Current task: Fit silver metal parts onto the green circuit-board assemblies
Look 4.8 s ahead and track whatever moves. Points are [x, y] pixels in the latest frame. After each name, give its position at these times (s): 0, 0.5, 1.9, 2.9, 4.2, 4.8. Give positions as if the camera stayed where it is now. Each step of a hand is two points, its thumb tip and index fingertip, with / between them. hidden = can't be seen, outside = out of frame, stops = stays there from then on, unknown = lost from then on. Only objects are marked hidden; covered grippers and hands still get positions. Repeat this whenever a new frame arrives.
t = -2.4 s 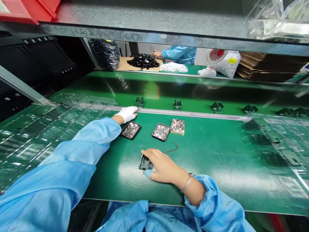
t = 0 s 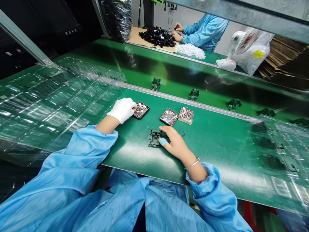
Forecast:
green circuit-board assembly: [154, 138] [155, 138] [155, 138] [155, 144] [157, 141] [156, 140]
left hand: [136, 110]/[135, 110] [140, 109]/[140, 111] [158, 147]/[153, 129] [158, 148]/[158, 136] [152, 138]/[151, 125] [157, 148]/[156, 127]
right hand: [159, 139]/[157, 129] [162, 137]/[159, 129] [163, 140]/[163, 142] [163, 140]/[162, 142] [170, 115]/[167, 116] [167, 129]/[166, 131]

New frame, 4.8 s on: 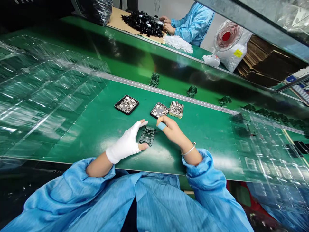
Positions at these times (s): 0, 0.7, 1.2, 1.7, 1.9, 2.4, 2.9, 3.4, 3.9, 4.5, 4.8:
green circuit-board assembly: [147, 135] [147, 137] [147, 141] [145, 145] [144, 139] [146, 137] [146, 138] [146, 137] [144, 136] [147, 138] [147, 138]
thin L-shaped metal tool: [173, 131] [173, 131] [173, 131] [173, 131] [173, 131] [157, 132] [155, 133] [159, 136] [168, 135] stops
left hand: [149, 143]/[147, 122] [150, 141]/[148, 129] [145, 136]/[146, 134] [144, 135]/[142, 137] [149, 128]/[149, 123] [143, 144]/[142, 130] [142, 145]/[143, 131] [143, 144]/[143, 130] [145, 142]/[144, 125] [146, 144]/[147, 129] [146, 146]/[147, 128]
right hand: [158, 123]/[157, 125] [155, 132]/[151, 132] [154, 136]/[148, 135] [153, 139]/[146, 138] [156, 136]/[151, 135] [161, 133]/[156, 134] [161, 137]/[155, 138] [160, 135]/[157, 136] [148, 144]/[144, 143] [177, 110]/[175, 110] [175, 111]/[173, 112]

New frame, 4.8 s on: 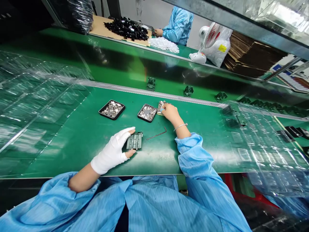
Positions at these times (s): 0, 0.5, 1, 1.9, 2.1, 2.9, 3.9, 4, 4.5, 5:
left hand: [135, 149]/[134, 131] [134, 151]/[134, 130] [133, 150]/[133, 129] [134, 150]/[134, 130] [134, 150]/[134, 130] [134, 150]/[134, 130] [131, 123]/[134, 125] [135, 126]/[137, 127] [131, 128]/[128, 134] [133, 137]/[138, 134]
right hand: [164, 111]/[162, 111] [166, 110]/[162, 109] [169, 106]/[165, 106] [166, 111]/[163, 112] [163, 113]/[162, 114] [164, 113]/[162, 113] [145, 116]/[145, 116] [135, 124]/[136, 125] [137, 128]/[135, 130] [139, 136]/[136, 137]

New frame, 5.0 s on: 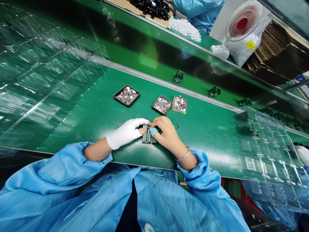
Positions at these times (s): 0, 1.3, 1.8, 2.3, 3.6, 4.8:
green circuit-board assembly: [149, 135] [149, 135] [156, 123] [143, 63] [149, 65] [149, 65]
left hand: [148, 129]/[151, 126] [148, 123]/[148, 115] [154, 135]/[152, 118] [146, 66]/[138, 59] outside [137, 137]/[132, 139]
right hand: [154, 129]/[150, 129] [155, 124]/[154, 122] [156, 125]/[159, 113] [154, 137]/[154, 119] [160, 127]/[157, 121] [149, 141]/[151, 119]

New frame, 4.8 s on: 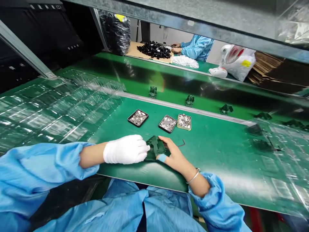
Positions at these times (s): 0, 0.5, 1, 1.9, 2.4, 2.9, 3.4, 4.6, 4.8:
left hand: [145, 154]/[141, 156] [134, 117]/[134, 119] [137, 112]/[135, 113] [156, 149]/[147, 159] [156, 148]/[159, 135] [156, 150]/[156, 140] [157, 154]/[157, 142] [156, 145]/[159, 141] [157, 146]/[159, 139]
right hand: [156, 158]/[157, 137] [164, 154]/[155, 143] [163, 153]/[155, 143] [155, 157]/[152, 158] [169, 139]/[168, 141] [162, 147]/[159, 149] [163, 147]/[160, 148] [163, 147]/[161, 147] [164, 147]/[160, 146]

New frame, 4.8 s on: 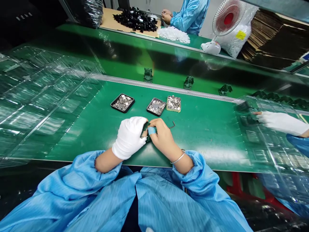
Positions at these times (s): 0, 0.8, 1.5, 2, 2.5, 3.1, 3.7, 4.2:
green circuit-board assembly: [145, 131] [142, 136] [140, 133] [140, 133] [143, 135] [140, 130] [141, 132] [141, 139]
left hand: [145, 129]/[147, 122] [142, 130]/[142, 129] [138, 120]/[138, 121] [140, 119]/[142, 123] [141, 130]/[136, 136] [142, 134]/[142, 123] [143, 137]/[144, 124] [140, 129]/[140, 132]
right hand: [153, 130]/[148, 129] [150, 133]/[142, 129] [159, 105]/[157, 107] [146, 118]/[142, 119] [143, 135]/[144, 136] [150, 129]/[148, 130] [152, 129]/[146, 128] [149, 133]/[143, 132]

